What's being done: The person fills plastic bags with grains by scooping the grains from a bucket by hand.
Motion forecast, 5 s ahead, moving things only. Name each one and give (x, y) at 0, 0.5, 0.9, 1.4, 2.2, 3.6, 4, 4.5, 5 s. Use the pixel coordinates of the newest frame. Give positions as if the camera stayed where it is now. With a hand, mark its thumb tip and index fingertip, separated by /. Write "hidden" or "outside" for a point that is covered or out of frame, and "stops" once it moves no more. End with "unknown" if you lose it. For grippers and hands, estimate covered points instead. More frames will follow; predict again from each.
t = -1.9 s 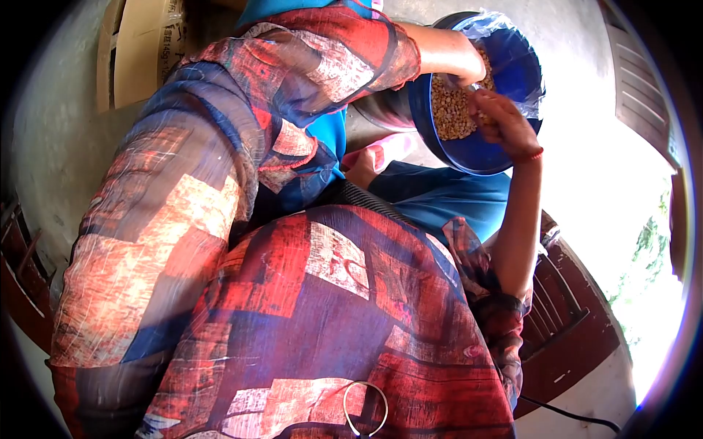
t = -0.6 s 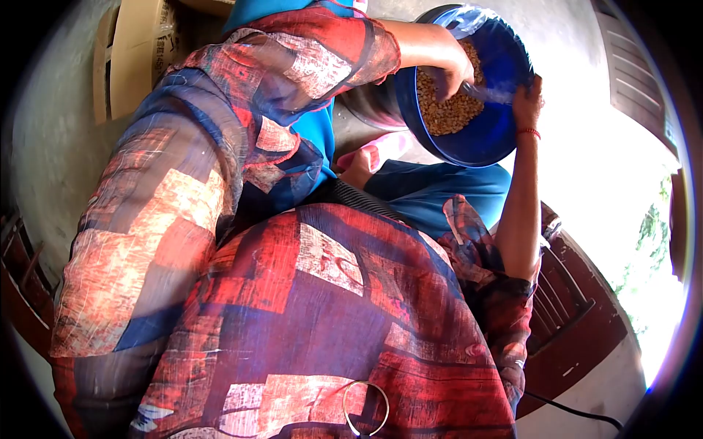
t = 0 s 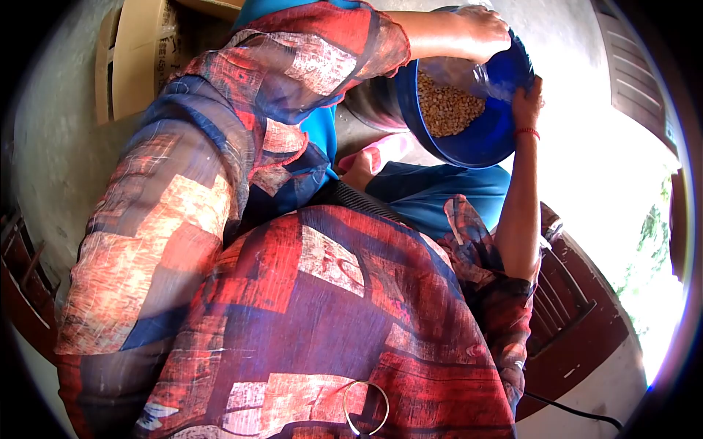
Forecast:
left hand: (487, 55)/(491, 49) (499, 38)/(503, 37) (496, 33)/(505, 30) (486, 31)/(500, 21) (464, 26)/(484, 6) (471, 22)/(484, 8) stops
right hand: (520, 86)/(529, 74) (516, 84)/(527, 73) (515, 84)/(526, 73) (512, 83)/(527, 73) (511, 83)/(526, 74) (419, 96)/(417, 105) (509, 67)/(497, 70) (460, 82)/(452, 85) (400, 92)/(400, 93)

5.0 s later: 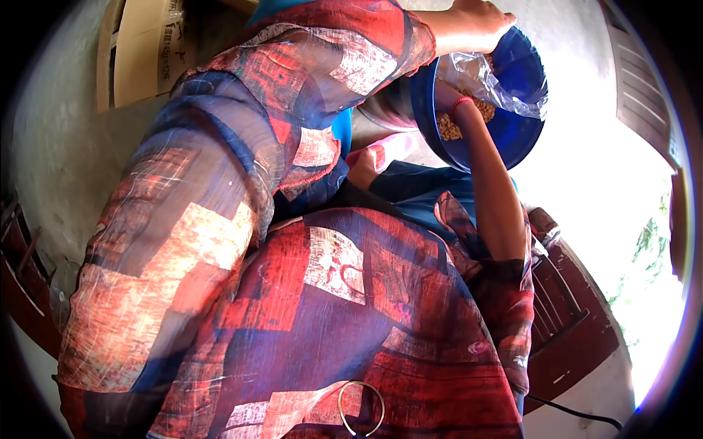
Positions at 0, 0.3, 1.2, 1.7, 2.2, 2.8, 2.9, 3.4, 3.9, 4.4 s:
handful of corn kernels: hidden hidden hidden hidden hidden (509, 104) (524, 93) hidden hidden hidden
right hand: (411, 93)/(411, 94) (418, 92)/(417, 98) (524, 62)/(512, 57) (426, 102)/(428, 104) (416, 95)/(414, 98) (514, 80)/(502, 87) (532, 72)/(517, 71) (464, 89)/(452, 90) (410, 95)/(406, 92) (441, 96)/(436, 99)

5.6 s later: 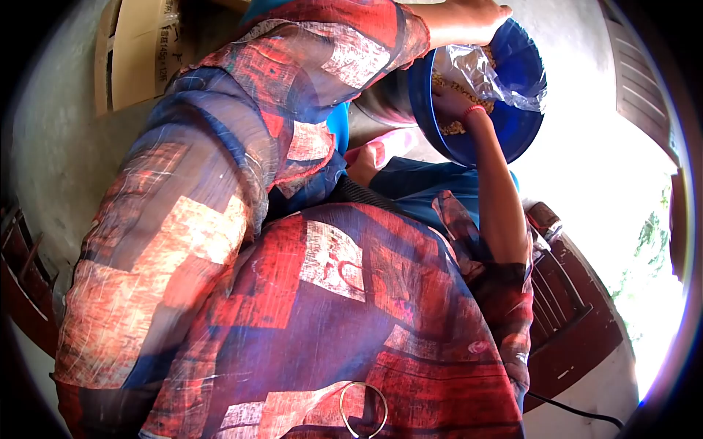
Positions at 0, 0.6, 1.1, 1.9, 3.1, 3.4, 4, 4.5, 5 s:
clear plastic bag: (483, 68) (482, 67) (475, 67) (479, 67) (480, 67) (478, 68) (480, 67) (500, 75) (489, 69)
left hand: (484, 24)/(499, 10) (490, 20)/(500, 10) (479, 23)/(495, 11) (483, 25)/(499, 11) (482, 21)/(495, 12) (483, 23)/(500, 12) (508, 35)/(531, 25) (499, 84)/(502, 78) (478, 99)/(481, 89)
right hand: (422, 95)/(423, 98) (428, 86)/(421, 88) (531, 66)/(516, 62) (417, 91)/(416, 95) (531, 60)/(523, 47) (552, 84)/(554, 77) (533, 88)/(532, 85) (531, 85)/(529, 83) (529, 86)/(527, 81)

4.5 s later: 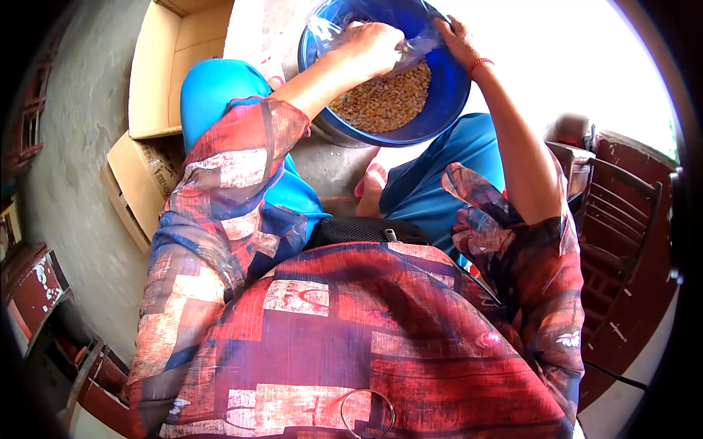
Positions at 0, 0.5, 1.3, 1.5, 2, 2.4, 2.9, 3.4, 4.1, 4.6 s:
clear plastic bag: (401, 38) (387, 42) (376, 46) (382, 49) (391, 52) (378, 48) (378, 47) (379, 43) (378, 47) (365, 49)
left hand: (394, 50)/(395, 42) (387, 79)/(388, 67) (333, 31)/(354, 6) (367, 26)/(374, 12) (385, 45)/(392, 27) (347, 29)/outside (348, 45)/(356, 10) (350, 48)/(356, 15) (352, 43)/(354, 29) (347, 41)/(343, 37)
right hand: (436, 20)/(438, 20) (437, 23)/(436, 20) (435, 24)/(438, 21) (435, 24)/(438, 20) (435, 24)/(436, 22) (435, 24)/(438, 21) (466, 13)/(457, 7) (333, 101)/(321, 95) (375, 112)/(376, 109) (384, 36)/(382, 54)

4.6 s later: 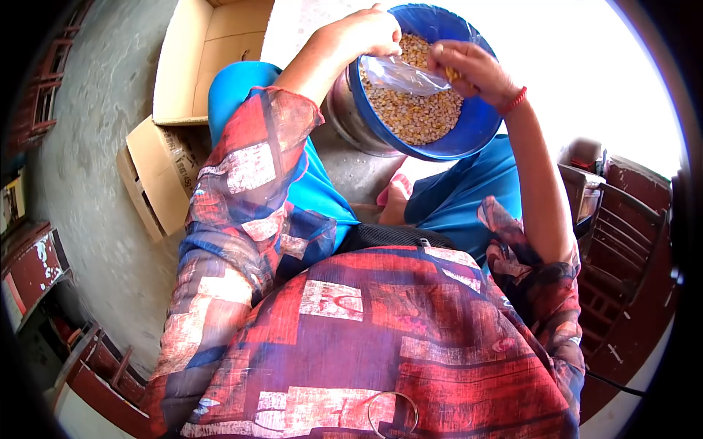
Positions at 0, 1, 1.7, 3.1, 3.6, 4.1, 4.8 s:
clear plastic bag: (412, 61) (422, 59) (422, 50) (413, 47) stops
blue bucket of corn: (422, 85) (422, 85) (422, 85) (417, 80) (417, 72) stops
left hand: (396, 51)/(391, 47) (394, 48)/(394, 42) (374, 45)/(385, 1) (369, 74)/(345, 47) (368, 76)/(341, 48) (362, 9)/(348, 8) (419, 80)/(419, 62)
right hand: (437, 53)/(432, 69) (404, 138)/(397, 131) (408, 120)/(409, 121) (472, 45)/(473, 24) (481, 80)/(482, 43) (483, 79)/(485, 44) (485, 79)/(489, 46)

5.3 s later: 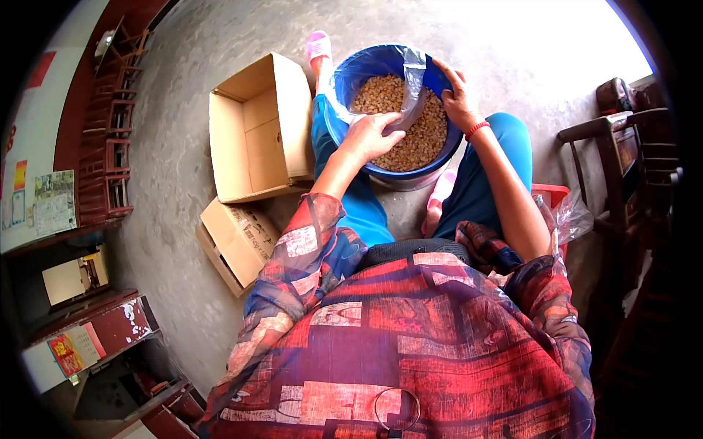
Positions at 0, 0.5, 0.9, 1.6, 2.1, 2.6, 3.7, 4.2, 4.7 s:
left hand: (398, 130)/(397, 118) (353, 89)/(347, 65) (336, 98)/(321, 66) (337, 96)/(331, 71) (336, 97)/(328, 76) (336, 97)/(326, 78) (336, 97)/(330, 83) stops
right hand: (450, 94)/(435, 60) (449, 90)/(436, 60) (448, 90)/(436, 59) (448, 91)/(436, 60) (448, 91)/(435, 60) (450, 94)/(435, 74) (386, 162)/(392, 163) (360, 88)/(360, 95) (384, 154)/(381, 155)

